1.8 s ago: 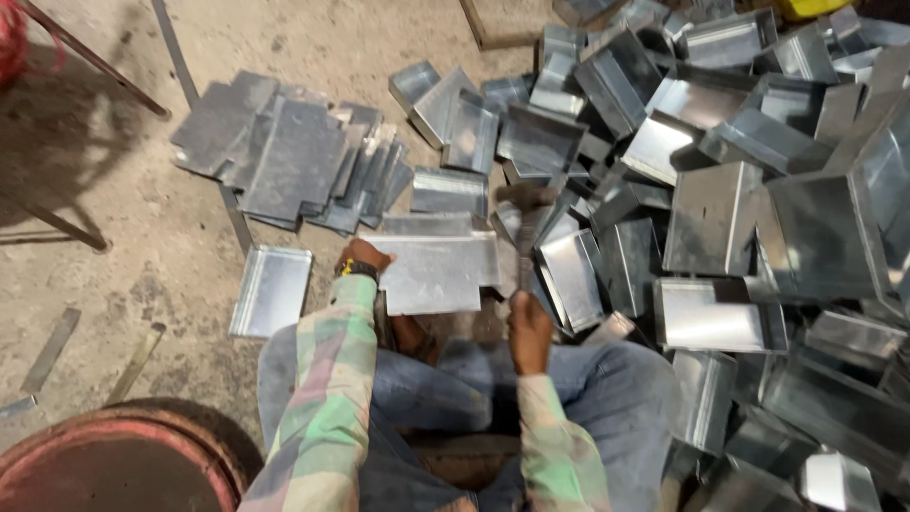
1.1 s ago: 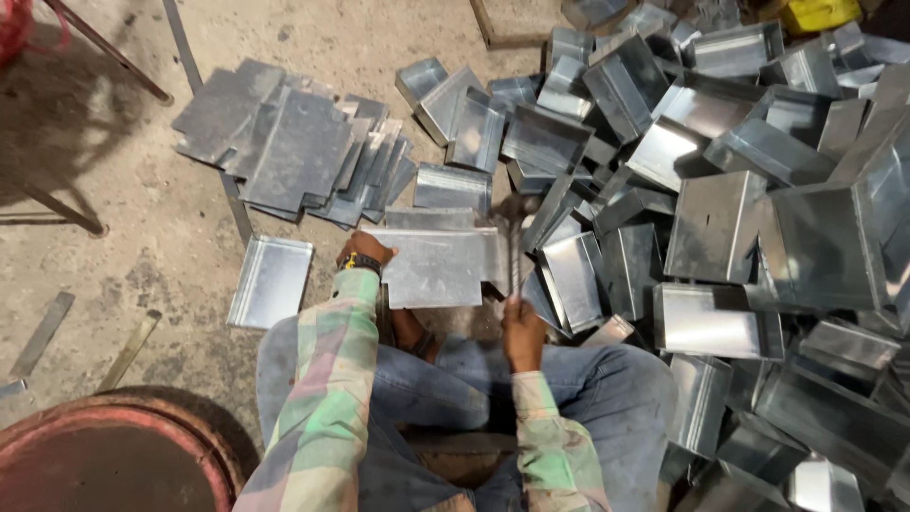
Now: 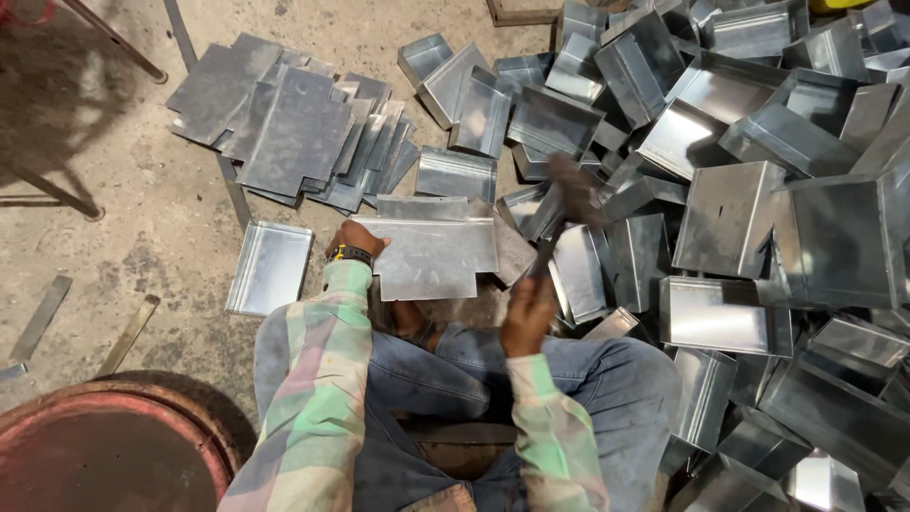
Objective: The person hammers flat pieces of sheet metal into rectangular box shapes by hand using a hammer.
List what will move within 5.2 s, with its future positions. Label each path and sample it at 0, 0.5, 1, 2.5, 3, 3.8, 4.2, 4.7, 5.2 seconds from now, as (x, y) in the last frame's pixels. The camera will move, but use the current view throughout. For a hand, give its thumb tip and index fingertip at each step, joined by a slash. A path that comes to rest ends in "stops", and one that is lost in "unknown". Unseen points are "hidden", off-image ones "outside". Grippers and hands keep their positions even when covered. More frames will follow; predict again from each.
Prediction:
ball-peen hammer: (559, 225) (596, 211) (506, 222) (515, 240) (519, 228) (523, 215) (507, 234) (496, 233) (511, 237)
right hand: (523, 280)/(518, 286) (546, 281)/(535, 283) (509, 291)/(507, 289) (517, 288)/(524, 277) (517, 286)/(525, 270) (517, 289)/(526, 270) (511, 289)/(521, 271) (503, 290)/(514, 265) (510, 290)/(522, 264)

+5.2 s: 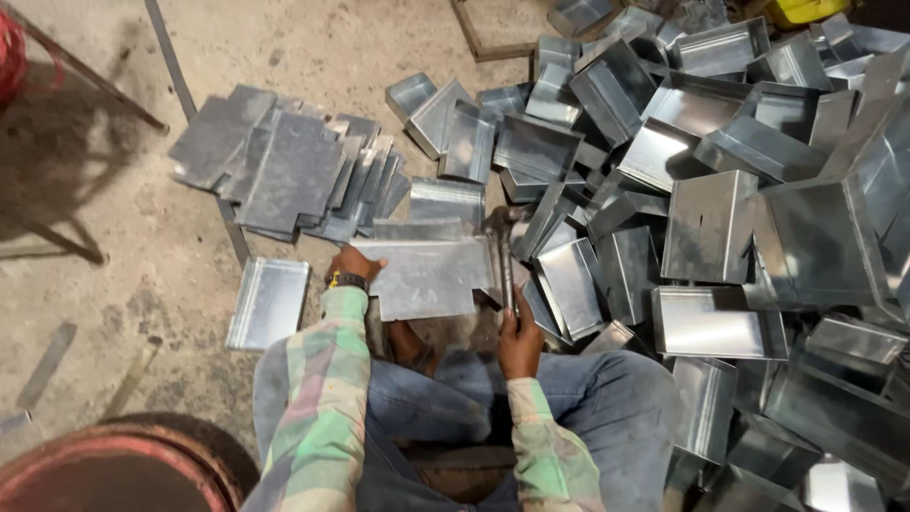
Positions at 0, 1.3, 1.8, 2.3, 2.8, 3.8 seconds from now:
ball-peen hammer: (503, 256) (544, 232) (604, 258) (560, 255) (501, 280) (664, 303)
notched flat sheet metal blank: (425, 270) (459, 246) (462, 249) (411, 253) (418, 253) (423, 250)
left hand: (385, 259)/(352, 254) (522, 321)/(518, 318) (446, 239)/(405, 195) (376, 255)/(329, 238) (379, 251)/(337, 239) (383, 248)/(350, 246)
right hand: (506, 308)/(516, 282) (543, 296)/(548, 277) (582, 289)/(574, 284) (541, 295)/(540, 288) (494, 319)/(500, 314) (560, 314)/(568, 304)

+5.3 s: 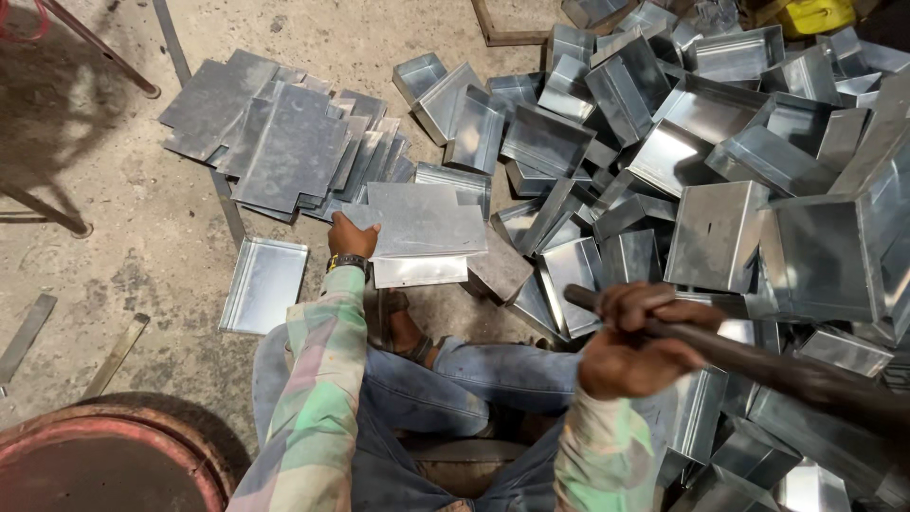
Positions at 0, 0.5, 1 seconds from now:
ball-peen hammer: (775, 370) (583, 251) (518, 254)
right hand: (664, 358)/(644, 319) (565, 304)/(549, 318) (501, 297)/(505, 296)

